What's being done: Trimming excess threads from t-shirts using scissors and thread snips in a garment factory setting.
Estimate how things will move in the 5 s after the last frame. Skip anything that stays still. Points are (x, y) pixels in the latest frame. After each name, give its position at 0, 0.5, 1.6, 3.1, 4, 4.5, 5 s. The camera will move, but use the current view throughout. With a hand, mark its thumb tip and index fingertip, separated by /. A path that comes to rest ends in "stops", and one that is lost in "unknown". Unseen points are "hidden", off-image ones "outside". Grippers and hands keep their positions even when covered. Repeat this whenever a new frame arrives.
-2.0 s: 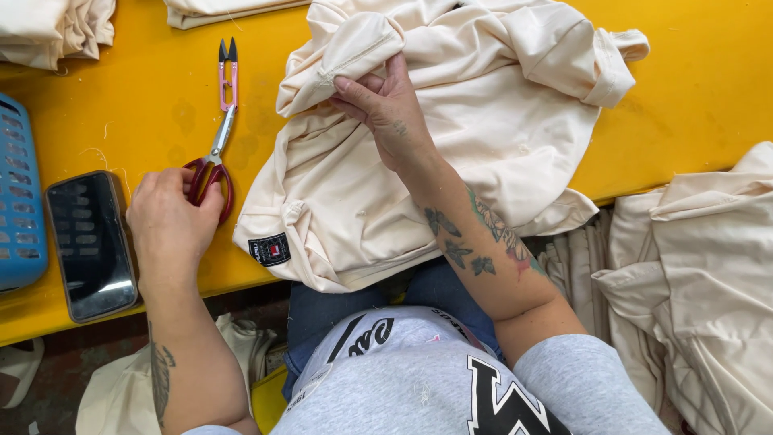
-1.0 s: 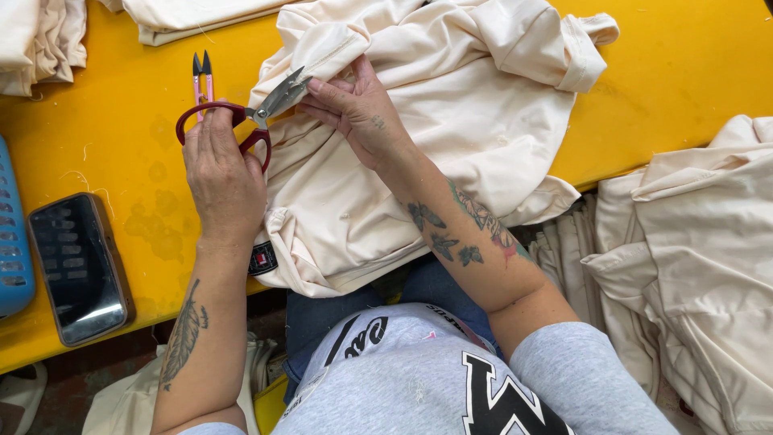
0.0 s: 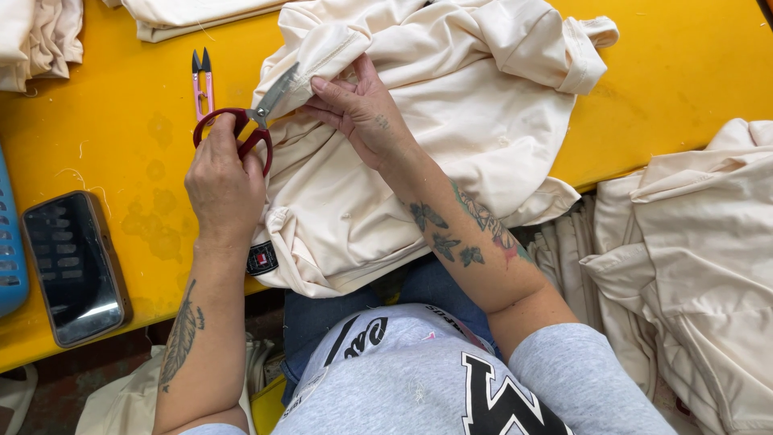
red-handled scissors: (254, 118) (242, 121) (179, 164) stops
cream t-shirt with black label: (425, 135) (418, 134) (388, 137) (390, 139) (378, 142) (370, 139) (367, 140)
left hand: (244, 151)/(232, 117) (243, 153)/(228, 114) (51, 274)/(56, 243) (244, 145)/(244, 134) (240, 150)/(228, 135) (244, 152)/(234, 139) (246, 154)/(235, 141)
right hand: (315, 85)/(327, 48) (315, 83)/(331, 55) (310, 83)/(331, 46) (298, 112)/(298, 97) (295, 117)/(296, 87) stops

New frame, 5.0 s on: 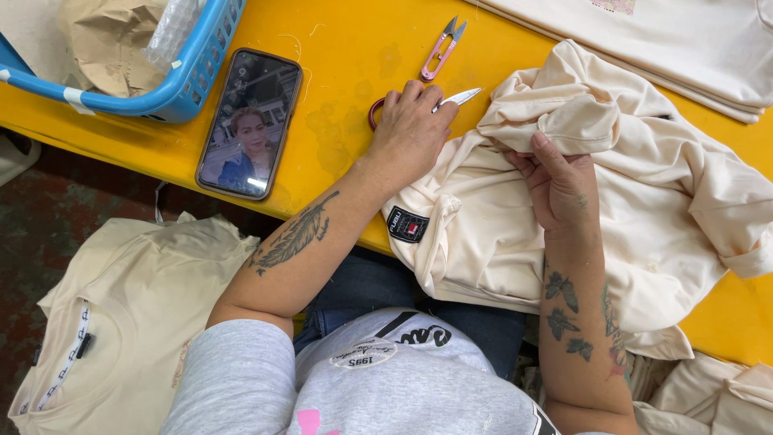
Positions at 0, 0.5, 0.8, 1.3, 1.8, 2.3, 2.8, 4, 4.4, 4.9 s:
left hand: (449, 130)/(449, 114) (447, 129)/(455, 115) (446, 129)/(455, 118) (444, 133)/(450, 126) (441, 142)/(449, 139) (444, 139)/(449, 137) (445, 138)/(451, 135) (456, 134)/(455, 133) stops
right hand: (536, 135)/(541, 109) (534, 125)/(539, 121) (534, 128)/(538, 123) (533, 134)/(537, 119) (533, 136)/(538, 106) (532, 136)/(539, 105) (532, 136)/(536, 107) (529, 135)/(533, 113) (527, 134)/(533, 121) (527, 133)/(532, 123)

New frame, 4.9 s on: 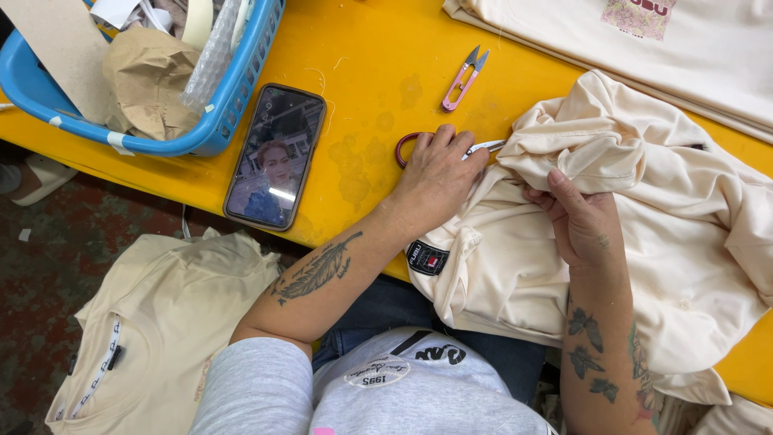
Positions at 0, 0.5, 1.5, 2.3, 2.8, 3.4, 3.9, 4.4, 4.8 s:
red-handled scissors: (454, 151) (454, 151) (454, 151) (474, 159) (495, 180) (506, 177) (514, 172) stops
cream t-shirt with black label: (597, 231) (596, 231) (628, 228) (639, 248) (648, 257) stops
left hand: (477, 169)/(481, 166) (476, 169)/(481, 164) (507, 168)/(535, 144) (447, 169)/(436, 148) (472, 197)/(475, 183) (463, 194)/(471, 172) (465, 186)/(475, 169) (466, 185)/(486, 162) (466, 185)/(481, 163)
right hand: (550, 170)/(555, 158) (550, 170)/(555, 159) (556, 170)/(556, 156) (584, 166)/(593, 148) (591, 169)/(587, 144) stops

